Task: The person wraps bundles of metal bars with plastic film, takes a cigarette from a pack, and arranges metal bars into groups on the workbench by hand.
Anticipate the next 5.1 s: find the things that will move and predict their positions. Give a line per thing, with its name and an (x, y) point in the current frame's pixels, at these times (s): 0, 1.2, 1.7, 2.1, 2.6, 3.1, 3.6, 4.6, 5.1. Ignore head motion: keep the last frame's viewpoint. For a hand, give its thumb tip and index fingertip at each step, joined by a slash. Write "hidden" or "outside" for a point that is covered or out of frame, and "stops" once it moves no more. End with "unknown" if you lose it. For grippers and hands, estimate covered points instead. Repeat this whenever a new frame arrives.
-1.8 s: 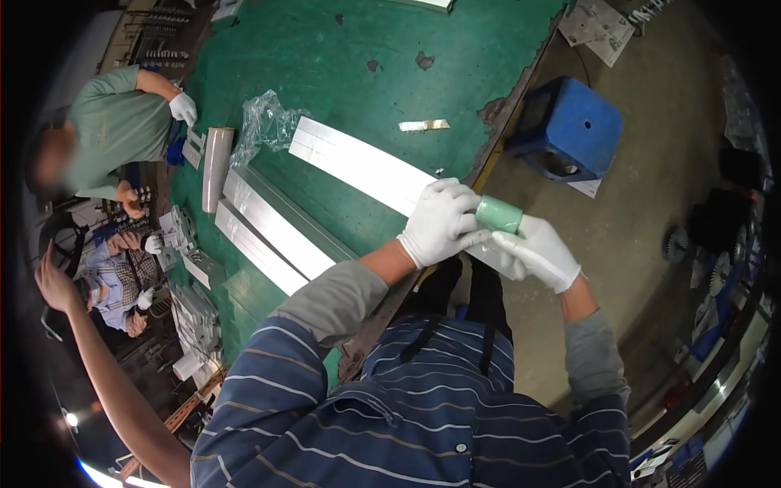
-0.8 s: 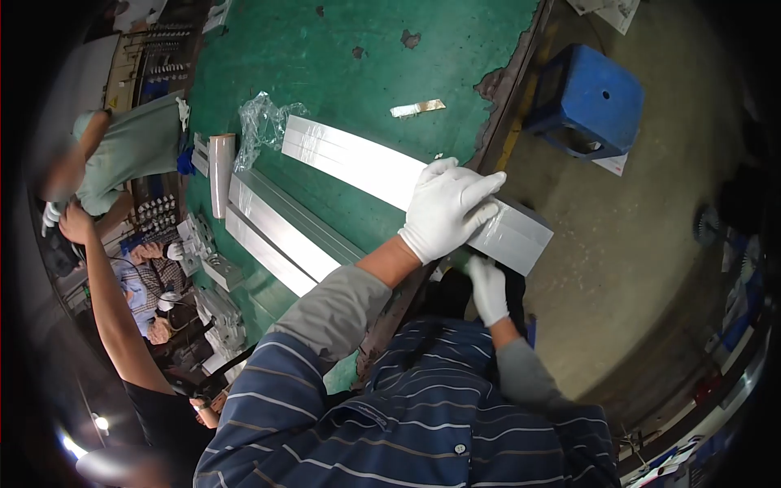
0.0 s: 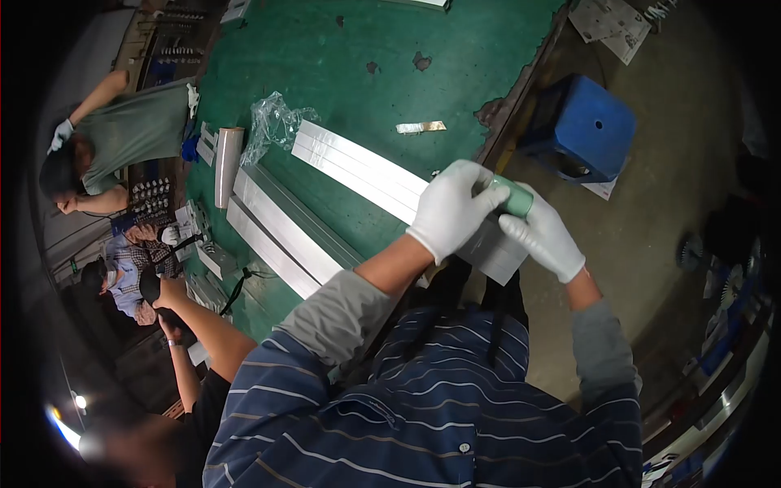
bundle of silver metal bars: (400, 192) (395, 192) (412, 189) (402, 190) (391, 193) (425, 191) (420, 188) (421, 202) (384, 201)
small green plastic film roll: (511, 196) (494, 243) (519, 167) (509, 192) (490, 233) (531, 169) (491, 132) (492, 211) hidden
left hand: (500, 192)/(491, 184) (493, 213)/(487, 203) (513, 151)/(511, 139) (466, 187)/(464, 172) (488, 232)/(488, 204) (534, 174)/(530, 143) (479, 129)/(457, 107) (494, 278)/(513, 218) (493, 272)/(486, 245)
right hand: (503, 222)/(508, 206) (483, 262)/(469, 233) (518, 185)/(512, 164) (463, 268)/(459, 254) (486, 258)/(475, 226) (533, 183)/(536, 197) (504, 150)/(499, 148) (496, 213)/(487, 217) (492, 264)/(482, 252)

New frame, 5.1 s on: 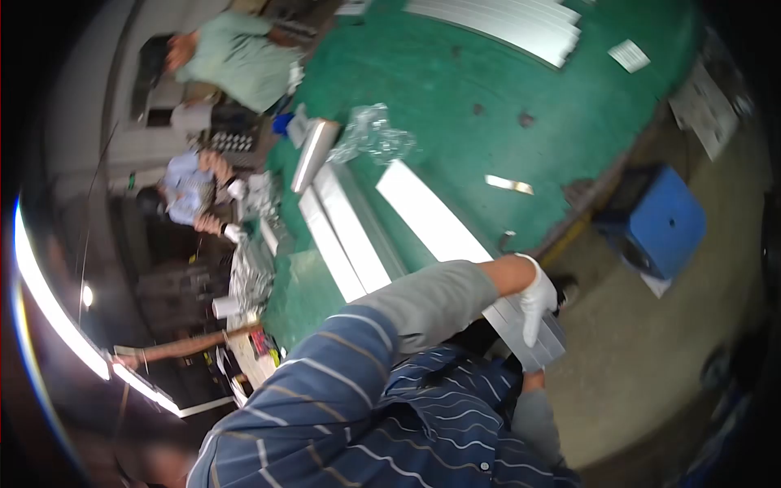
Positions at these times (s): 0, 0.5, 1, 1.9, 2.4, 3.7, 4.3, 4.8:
bundle of silver metal bars: (456, 246) (455, 245) (460, 251) (459, 245) (428, 273) (454, 250) (448, 254) (442, 266)
small green plastic film roll: hidden hidden hidden (478, 376) (579, 338) (534, 208) (482, 142) (482, 142)
left hand: (530, 343)/(533, 315) (532, 344)/(540, 315) (537, 354)/(544, 320) (533, 356)/(547, 324) (496, 329)/(494, 331) (479, 309)/(512, 311) (482, 318)/(484, 314) (492, 320)/(498, 309)
right hand: (532, 328)/(527, 314) (528, 328)/(527, 321) (518, 341)/(518, 330) (495, 360)/(486, 354) (588, 320)/(578, 323) (522, 188)/(528, 189) (465, 104)/(465, 88) (466, 262)/(473, 241)

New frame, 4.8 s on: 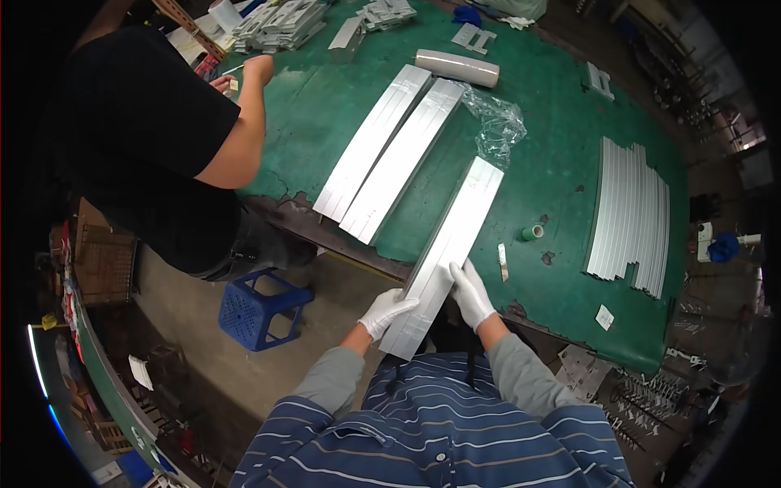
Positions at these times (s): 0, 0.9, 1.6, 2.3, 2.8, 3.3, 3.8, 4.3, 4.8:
bundle of silver metal bars: (449, 250) (430, 259) (436, 265) (438, 263) (438, 264) (434, 234) (433, 187) (430, 169) (434, 161)
left hand: (418, 303)/(415, 296) (329, 302)/(350, 302) (343, 302)/(364, 299) (340, 293)/(358, 293) (352, 298)/(370, 302) (348, 300)/(371, 294) (351, 256)/(384, 243) (377, 234)/(375, 229) (390, 223)/(374, 218)
right hand: (459, 266)/(462, 255) (491, 170)/(497, 183) (497, 166)/(506, 179) (503, 165)/(511, 178) (500, 169)/(507, 183) (474, 129)/(487, 148) (463, 91)/(478, 112) (445, 78)/(462, 95) (463, 79)/(466, 84)

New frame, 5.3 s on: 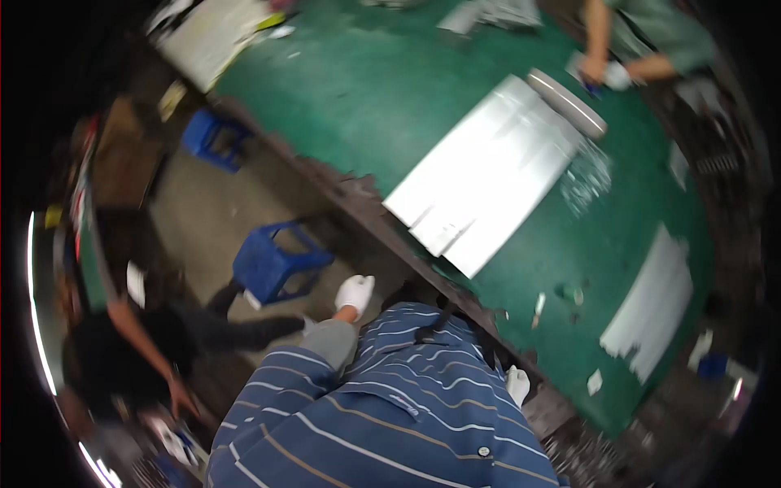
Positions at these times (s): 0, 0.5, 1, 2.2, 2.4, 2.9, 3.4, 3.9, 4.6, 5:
cigarette: hidden hidden hidden (482, 252) (523, 312) (518, 329) (516, 322) (532, 387) (533, 398) (540, 396)
left hand: (371, 280)/(367, 291) (377, 242)/(371, 252) (374, 213)/(363, 206) (473, 271)/(482, 275) (510, 292)/(513, 298) (450, 313)/(449, 313) (387, 382)/(391, 373) (416, 339)/(411, 332) (393, 351)/(386, 354) (412, 344)/(406, 337)
right hand: (519, 366)/(515, 371) (459, 389)/(456, 388) (485, 389)/(479, 387) (505, 369)/(498, 365) (535, 334)/(530, 322) (535, 333)/(536, 330) (518, 329)/(523, 330) (531, 391)/(532, 380) (527, 403)/(532, 394) (530, 398)/(537, 391)

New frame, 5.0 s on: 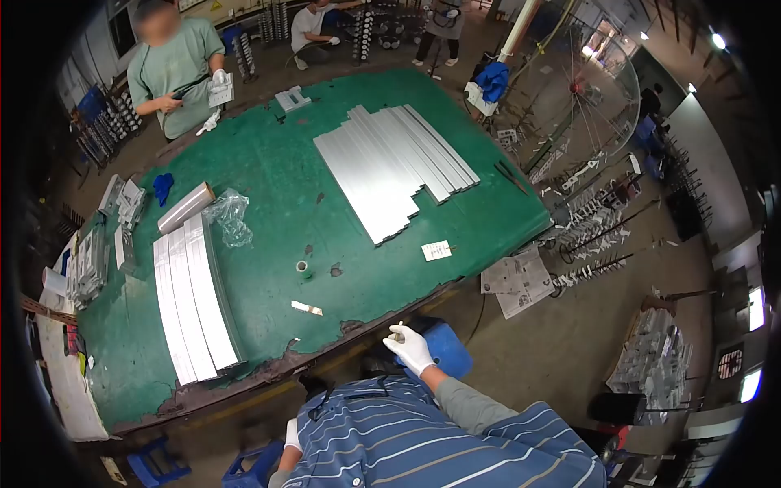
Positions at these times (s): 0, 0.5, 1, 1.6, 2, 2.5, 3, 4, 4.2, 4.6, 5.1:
cigarette: (398, 331) (389, 332) (378, 333) (344, 329) (311, 345) (276, 371) (238, 389) (208, 398) (203, 399) (199, 387) (193, 371)
gold cigarette pack: hidden hidden hidden (285, 452) (279, 439) (239, 427) (225, 417) (239, 419) (234, 414) (228, 414) (223, 405)
left hand: (311, 425)/(311, 426) (319, 408)/(318, 402) (309, 425)/(303, 415) (278, 449)/(271, 439) (246, 423)/(270, 418) (214, 411)/(240, 394) (196, 381)/(233, 385) (194, 373)/(236, 378) (188, 372)/(232, 374) (204, 377)/(229, 363) (192, 366)/(222, 355)
right hand: (390, 343)/(395, 331) (385, 345)/(387, 334) (376, 345)/(375, 335) (348, 346)/(342, 329) (319, 360)/(310, 343) (279, 371)/(276, 363) (240, 371)/(240, 370) (217, 398)/(203, 380) (214, 400)/(201, 386) (214, 392)/(208, 385) (214, 389)/(206, 380)

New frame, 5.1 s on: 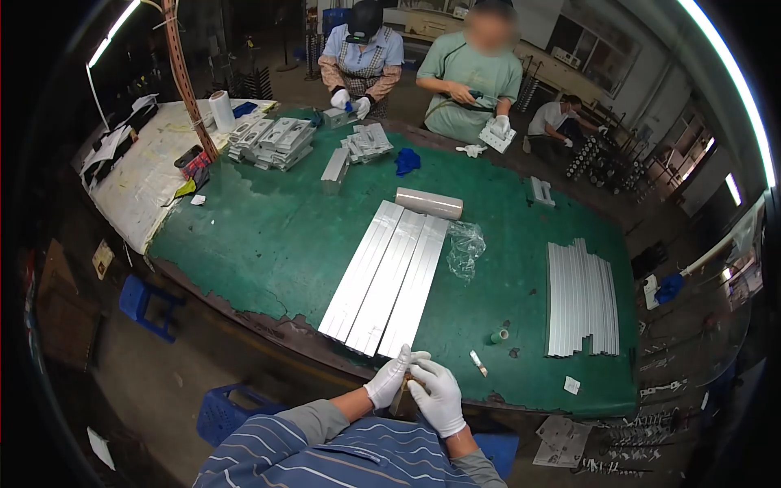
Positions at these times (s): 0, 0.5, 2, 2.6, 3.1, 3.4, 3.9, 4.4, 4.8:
cigarette: (422, 357) (431, 343) hidden hidden hidden hidden hidden hidden hidden
gold cigarette pack: (406, 396) (433, 357) (437, 360) (404, 411) (381, 440) (382, 434) (383, 424) (411, 422) hidden
left hand: (412, 349)/(430, 356) (415, 322)/(443, 325) (432, 339)/(440, 337) (358, 420)/(355, 416) (398, 433)/(391, 436) (365, 430)/(362, 435) (398, 429)/(392, 432) (413, 426)/(413, 429) (421, 429)/(424, 425)
right hand: (417, 382)/(418, 369) (417, 380)/(444, 345) (437, 373)/(456, 338) (480, 426)/(482, 421) (482, 444)/(480, 443) (500, 433)/(496, 432) (493, 429)/(492, 428) (532, 403)/(542, 399) (570, 359)/(558, 363)

